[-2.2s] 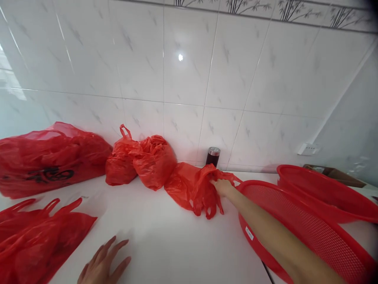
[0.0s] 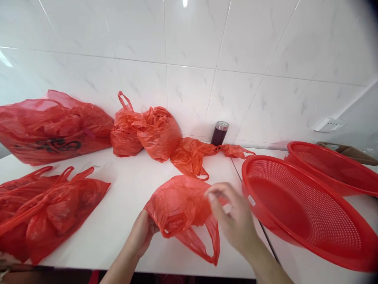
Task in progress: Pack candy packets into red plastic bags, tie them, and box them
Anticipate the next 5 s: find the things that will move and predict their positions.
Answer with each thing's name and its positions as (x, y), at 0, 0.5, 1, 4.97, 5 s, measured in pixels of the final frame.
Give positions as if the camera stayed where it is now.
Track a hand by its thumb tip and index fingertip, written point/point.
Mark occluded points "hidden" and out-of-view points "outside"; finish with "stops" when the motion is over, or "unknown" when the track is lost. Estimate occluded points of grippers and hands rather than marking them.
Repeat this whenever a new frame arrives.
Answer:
red plastic bag: (182, 209) (178, 217) (187, 216) (200, 254) (201, 254)
left hand: (157, 205)/(162, 208) (157, 210)/(170, 218) (178, 211)/(185, 199) (171, 222)/(176, 223) (171, 222)/(176, 223)
right hand: (210, 198)/(206, 197) (196, 197)/(194, 175) (188, 220)/(184, 215) (250, 215)/(249, 200) (251, 211)/(251, 199)

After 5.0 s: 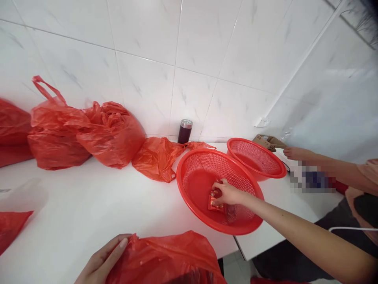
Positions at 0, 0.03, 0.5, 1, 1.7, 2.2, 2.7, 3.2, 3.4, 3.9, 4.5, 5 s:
red plastic bag: (165, 260) (166, 260) (167, 259) (168, 260) (163, 230) (160, 226) (149, 227) (111, 232) (117, 244) (113, 257) (137, 234) (111, 245)
handful of red and gold candy packets: (216, 200) (217, 199) (224, 185) (222, 186) (163, 220) (160, 219) (160, 219) (120, 240) (107, 261) (91, 275) (112, 249) hidden
red plastic colander basket: (220, 191) (220, 191) (224, 183) (224, 184) (231, 189) stops
left hand: (128, 239)/(137, 237) (128, 238)/(137, 236) (127, 241)/(135, 237) (128, 239)/(137, 236) (129, 210)/(134, 203) (125, 226)/(121, 211) (96, 235)/(96, 248) outside/(1, 213) outside/(20, 211) (1, 237)/(21, 215) (43, 223)/(63, 205) outside/(14, 179)
right hand: (213, 205)/(212, 191) (214, 201)/(213, 189) (220, 187)/(221, 178) (226, 195)/(224, 190) (169, 234)/(156, 217) (234, 207)/(230, 204) (169, 211)/(166, 201) (175, 184)/(184, 188) (180, 162)/(186, 170) (175, 222)/(172, 215) (184, 141)/(178, 129) (210, 176)/(212, 186)

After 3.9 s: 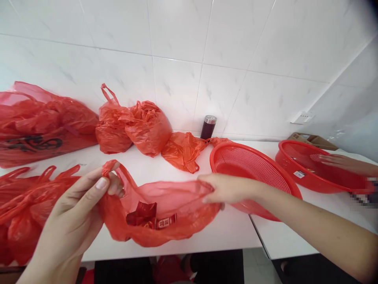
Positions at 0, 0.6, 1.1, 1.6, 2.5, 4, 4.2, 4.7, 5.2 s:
red plastic bag: (161, 211) (178, 201) (163, 203) (179, 195) (158, 205) (172, 189) (172, 188) (165, 193) (162, 198)
handful of red and gold candy packets: (151, 217) (165, 201) hidden hidden hidden hidden hidden hidden hidden
left hand: (107, 181)/(112, 171) (126, 176)/(132, 169) (105, 162)/(110, 148) (148, 160)/(148, 133) (170, 184)/(174, 187) (156, 175)/(158, 181) (158, 175)/(159, 180) (144, 184)/(145, 192) (139, 179)/(147, 190)
right hand: (203, 200)/(200, 195) (220, 127)/(214, 117) (238, 164)/(240, 173) (220, 139)/(212, 144) (174, 167)/(166, 162) (191, 180)/(191, 176) (192, 184)/(189, 177) (185, 184)/(192, 181) (181, 183)/(186, 180)

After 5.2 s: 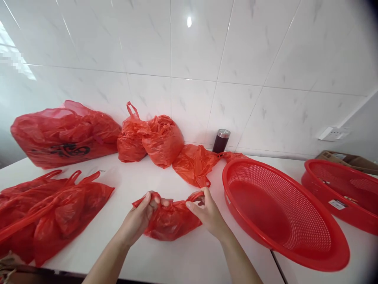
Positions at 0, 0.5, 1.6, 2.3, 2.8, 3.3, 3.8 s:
red plastic bag: (171, 219) (179, 225) (118, 216) (101, 195) stops
red plastic bag: (233, 156) (233, 156) (233, 156) (233, 156) (233, 156) (216, 195) (205, 205)
left hand: (150, 193)/(157, 205) (179, 199)/(183, 194) (112, 199)/(114, 199) (117, 218)/(115, 210) unknown
right hand: (191, 201)/(197, 198) (183, 186)/(186, 185) (198, 200)/(200, 198) (211, 183)/(211, 183) (224, 158)/(227, 156) (229, 205)/(228, 206) (261, 218)/(258, 217)

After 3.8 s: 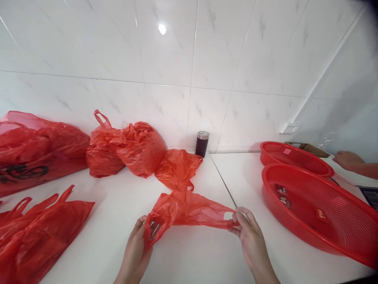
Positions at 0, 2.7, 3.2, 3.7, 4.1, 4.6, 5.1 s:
red plastic bag: (186, 211) hidden hidden (212, 244) (217, 243) (201, 224) (200, 224)
handful of red and white candy packets: (283, 196) (283, 196) (255, 206) (253, 205) (242, 194) (194, 216) (194, 216)
red plastic colander basket: (319, 211) (280, 203) (277, 197) (273, 198) stops
right hand: (240, 212)/(238, 212) (239, 180)/(245, 177) (261, 225)/(246, 203) (258, 209)/(253, 203) (243, 198)/(241, 190) (243, 193)/(236, 184) unknown

